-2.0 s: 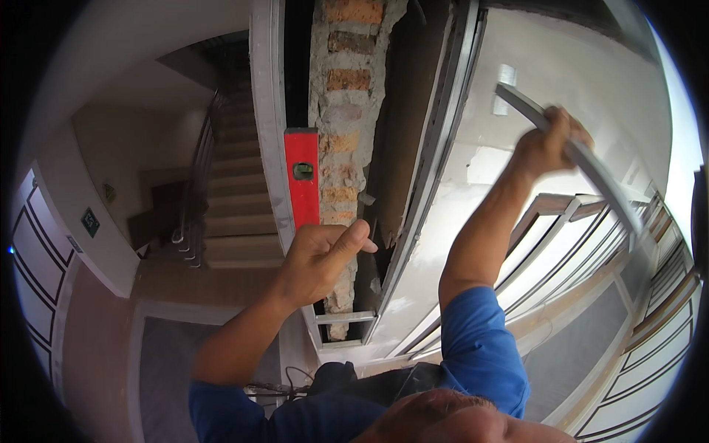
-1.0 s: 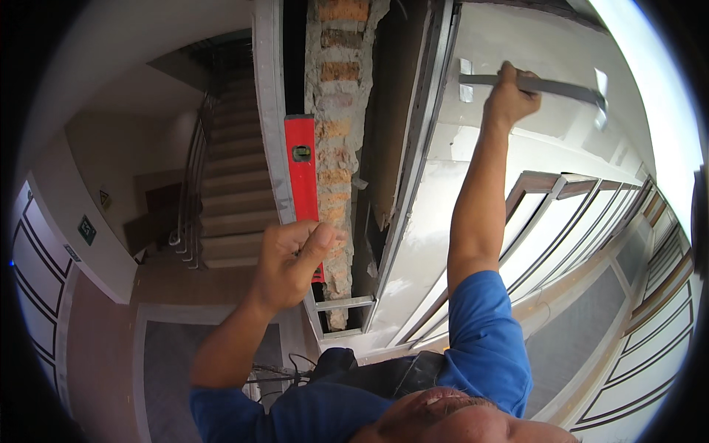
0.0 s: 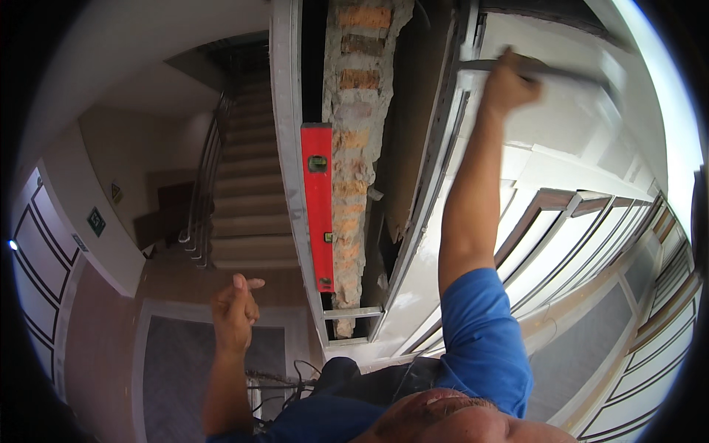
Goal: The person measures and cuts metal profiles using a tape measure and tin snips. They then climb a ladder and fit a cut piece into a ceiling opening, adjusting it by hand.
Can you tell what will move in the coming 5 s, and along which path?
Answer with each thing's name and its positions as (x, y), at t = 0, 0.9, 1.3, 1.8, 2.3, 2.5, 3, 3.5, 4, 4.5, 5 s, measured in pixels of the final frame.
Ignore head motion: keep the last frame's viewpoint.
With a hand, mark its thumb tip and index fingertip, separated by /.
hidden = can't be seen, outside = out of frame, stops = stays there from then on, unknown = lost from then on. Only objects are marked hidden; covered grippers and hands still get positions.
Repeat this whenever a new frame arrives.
short metal profile with end tabs: (537, 68) (479, 175) (404, 202) (401, 136) (428, 70) (395, 29) outside outside outside outside outside
left hand: (236, 274)/(246, 311) (278, 279)/(307, 287) (374, 264)/(346, 246) (383, 199)/(364, 181) (399, 92)/(332, 69) (229, 201)/(194, 169) (137, 405)/(141, 412) outside outside outside outside
right hand: (523, 52)/(526, 64) (441, 135)/(471, 150) (376, 194)/(388, 200) (445, 164)/(464, 125) (430, 56)/(410, 57) (427, 14)/(399, 24) outside outside outside outside outside

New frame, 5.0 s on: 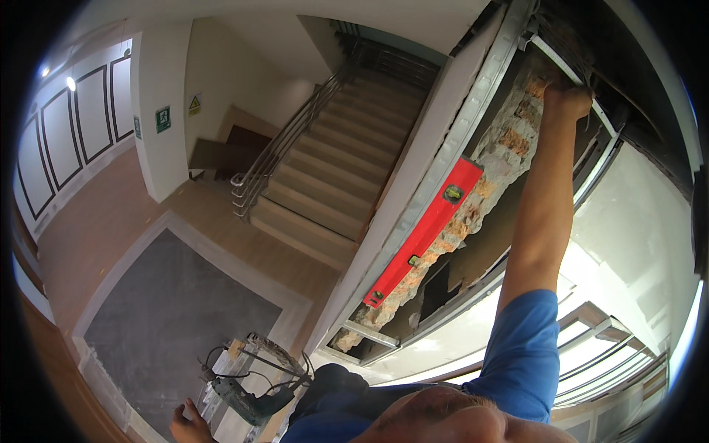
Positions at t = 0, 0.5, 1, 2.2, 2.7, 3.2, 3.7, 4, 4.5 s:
short metal profile with end tabs: (578, 84) (559, 117) (596, 163) (583, 146) (588, 151) (609, 116) (603, 96) stops
left hand: (189, 398)/(180, 404) (186, 392)/(183, 403) (181, 397)/(184, 408) (193, 392)/(191, 407) (189, 398)/(183, 410) (186, 404)/(179, 414) (188, 410)/(190, 423) (192, 416)/(186, 424) (191, 420)/(178, 423)
right hand: (591, 86)/(583, 63) (573, 103)/(577, 98) (610, 153)/(598, 151) (587, 124)/(580, 119) (614, 164)/(606, 148) (623, 119)/(616, 99) (624, 104)/(611, 91) (626, 103)/(610, 85) (626, 104)/(606, 85)

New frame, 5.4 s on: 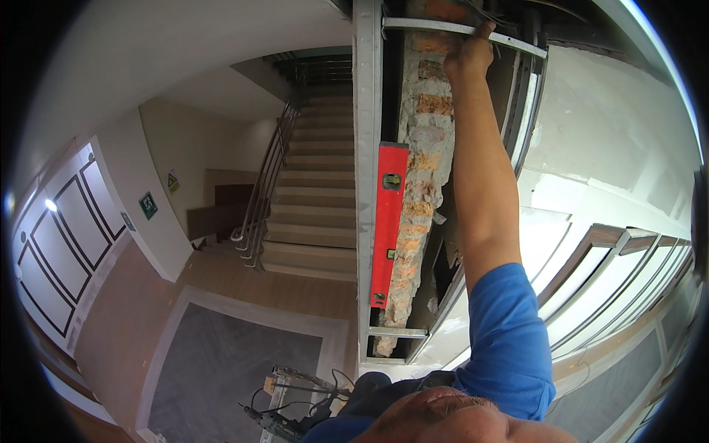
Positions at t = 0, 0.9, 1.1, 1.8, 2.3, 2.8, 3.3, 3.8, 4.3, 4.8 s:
short metal profile with end tabs: (468, 31) (465, 23) (460, 24) (425, 43) (416, 45) (435, 43) (442, 41) (446, 29) (455, 31) (451, 27)
left hand: (229, 442)/outside (225, 441)/outside outside (208, 438)/outside (203, 434)/outside (213, 440)/outside (217, 438)/outside (225, 436)/outside (223, 435)/outside outside
right hand: (491, 23)/(474, 25) (493, 17)/(475, 11) (487, 19)/(469, 10) (457, 34)/(431, 13) (447, 35)/(424, 16) (455, 32)/(448, 26) (467, 32)/(446, 22) (476, 22)/(455, 15) (482, 25)/(463, 17) (480, 19)/(461, 16)

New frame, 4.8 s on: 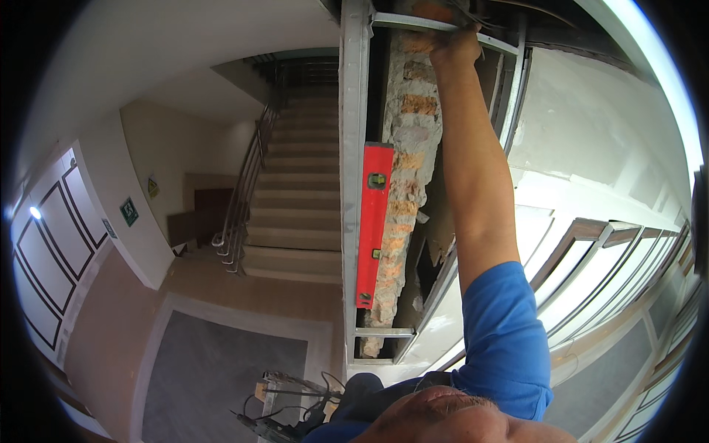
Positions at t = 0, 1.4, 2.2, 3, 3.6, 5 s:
short metal profile with end tabs: (450, 29) (460, 32) (451, 33) (419, 48) (417, 46) (455, 66)
left hand: outside outside outside outside outside (215, 431)/outside
right hand: (479, 23)/(460, 19) (488, 25)/(473, 21) (480, 28)/(464, 19) (447, 34)/(424, 19) (441, 33)/(421, 19) (444, 35)/(433, 27)

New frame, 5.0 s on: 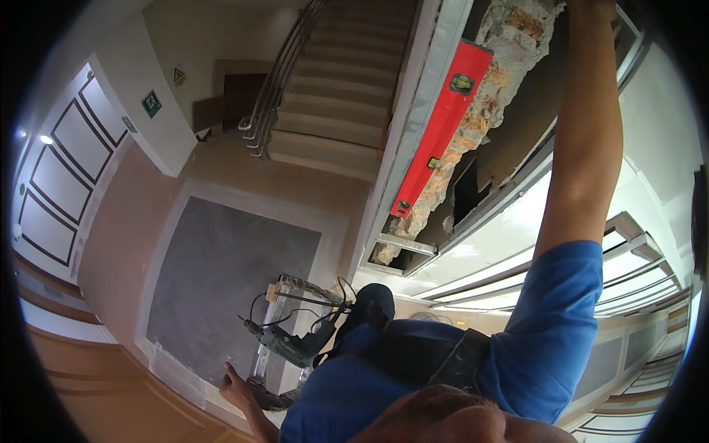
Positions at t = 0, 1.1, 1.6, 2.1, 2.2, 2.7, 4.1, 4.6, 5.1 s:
left hand: (223, 363)/(237, 379) (416, 53)/(379, 32) outside outside outside outside outside (430, 11)/(414, 20) (275, 168)/(281, 176)

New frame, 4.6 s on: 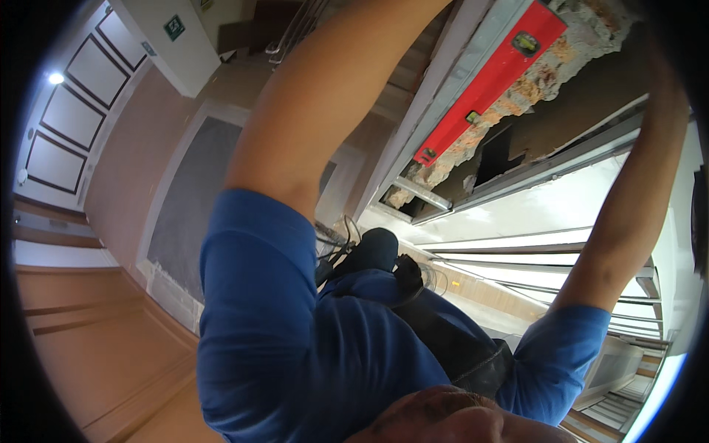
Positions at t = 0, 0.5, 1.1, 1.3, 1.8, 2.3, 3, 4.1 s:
short metal profile with end tabs: hidden hidden (466, 159) (449, 171) (430, 196) (418, 206) (422, 187) (362, 204)
left hand: outside (289, 80)/(297, 92) (326, 190)/(326, 192) (355, 219)/(355, 207) (299, 217)/(297, 224) (265, 280)/(269, 292) (292, 273)/(288, 276) (301, 259)/(296, 258)

